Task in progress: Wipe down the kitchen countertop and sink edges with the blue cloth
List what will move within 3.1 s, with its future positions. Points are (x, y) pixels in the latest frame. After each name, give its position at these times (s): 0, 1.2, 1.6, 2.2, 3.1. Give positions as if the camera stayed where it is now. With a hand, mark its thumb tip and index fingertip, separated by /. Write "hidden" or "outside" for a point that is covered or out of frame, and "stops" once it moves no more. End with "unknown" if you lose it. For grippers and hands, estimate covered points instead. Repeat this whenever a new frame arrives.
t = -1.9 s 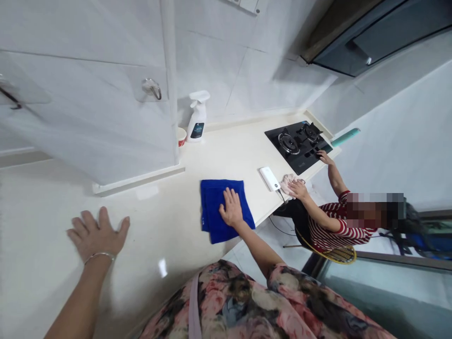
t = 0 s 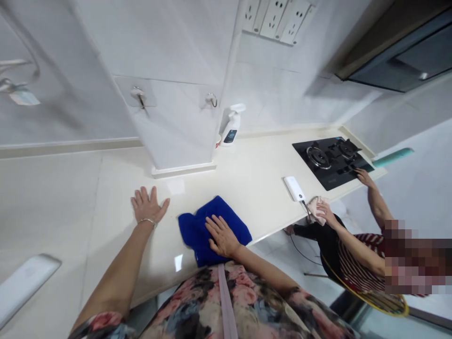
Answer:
blue cloth: (213, 231) (178, 217) (199, 228) (257, 219) (193, 206)
left hand: (166, 199)/(153, 189) (146, 200)/(136, 192) stops
right hand: (209, 242)/(204, 225) (161, 222)/(158, 202) (191, 234)/(185, 217) (260, 218)/(261, 203) (180, 203)/(186, 186)

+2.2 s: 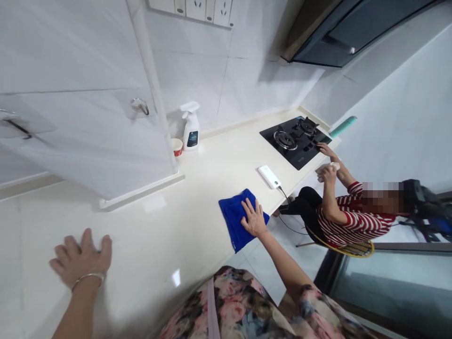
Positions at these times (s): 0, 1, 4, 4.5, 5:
blue cloth: (242, 218) (162, 229) (165, 226) stops
right hand: (244, 218)/(242, 202) (151, 231)/(155, 209) unknown

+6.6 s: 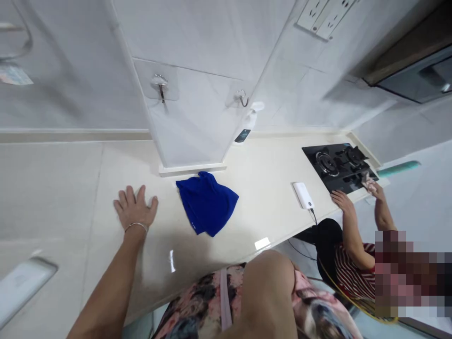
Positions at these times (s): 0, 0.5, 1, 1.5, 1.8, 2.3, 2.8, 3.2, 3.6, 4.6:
blue cloth: (207, 202) (207, 202) (207, 202) (207, 202) (211, 208) (261, 233) (267, 197) (258, 168) (256, 158) (201, 227)

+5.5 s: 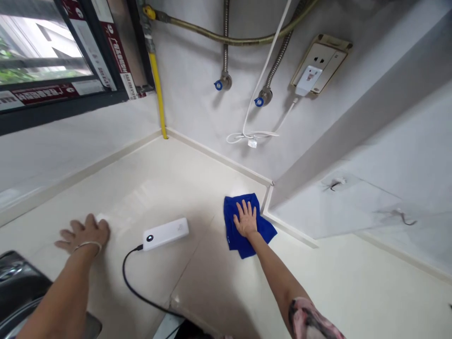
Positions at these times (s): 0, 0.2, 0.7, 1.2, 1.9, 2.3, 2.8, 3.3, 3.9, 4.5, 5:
blue cloth: (246, 224) (248, 220) (248, 198) (217, 184) (106, 220) (180, 187) (229, 187) (167, 178) (115, 213) (109, 206) (32, 246)
right hand: (236, 216)/(238, 203) (237, 210)/(242, 199) (240, 190)/(245, 183) (201, 176)/(209, 169) (80, 234)/(69, 224) (164, 189)/(162, 181) (214, 181)/(217, 173) (147, 178)/(151, 168) (177, 197)/(176, 190) (217, 223)/(216, 211) (217, 224)/(218, 212)

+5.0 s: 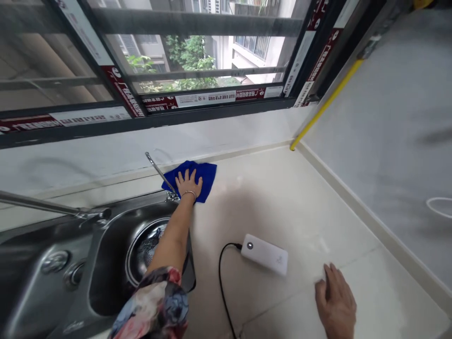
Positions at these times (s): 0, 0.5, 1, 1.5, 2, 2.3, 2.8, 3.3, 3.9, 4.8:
blue cloth: (190, 181) (204, 201) (205, 205) (199, 179) (249, 173) (276, 179) (324, 210) (274, 165) (222, 181) (231, 194)
left hand: (202, 177)/(195, 169) (214, 205)/(209, 192) (215, 205)/(210, 194) (214, 171)/(198, 168) (266, 176)/(259, 164) (292, 187)/(290, 175) (336, 227)/(340, 215) (285, 170)/(283, 162) (232, 184)/(229, 173) (239, 201)/(243, 192)

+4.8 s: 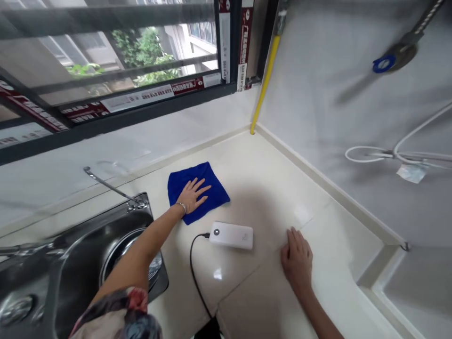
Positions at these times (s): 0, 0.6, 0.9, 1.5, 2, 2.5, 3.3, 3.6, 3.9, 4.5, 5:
blue cloth: (196, 192) (235, 171) (265, 189) (301, 256) (315, 256) (331, 214) (318, 254) (318, 257) (349, 267) (350, 254) (355, 238)
left hand: (205, 196)/(209, 187) (251, 177)/(247, 165) (281, 201)/(278, 185) (318, 291)/(325, 266) (334, 277)/(344, 266) (357, 228)/(358, 216) (345, 281)/(347, 270) (338, 265)/(336, 260) (375, 278)/(376, 267) (365, 256)/(373, 252) (374, 239)/(382, 236)
right hand: (287, 245)/(288, 230) (288, 244)/(288, 227) (289, 244)/(289, 230) outside outside outside outside outside outside outside outside

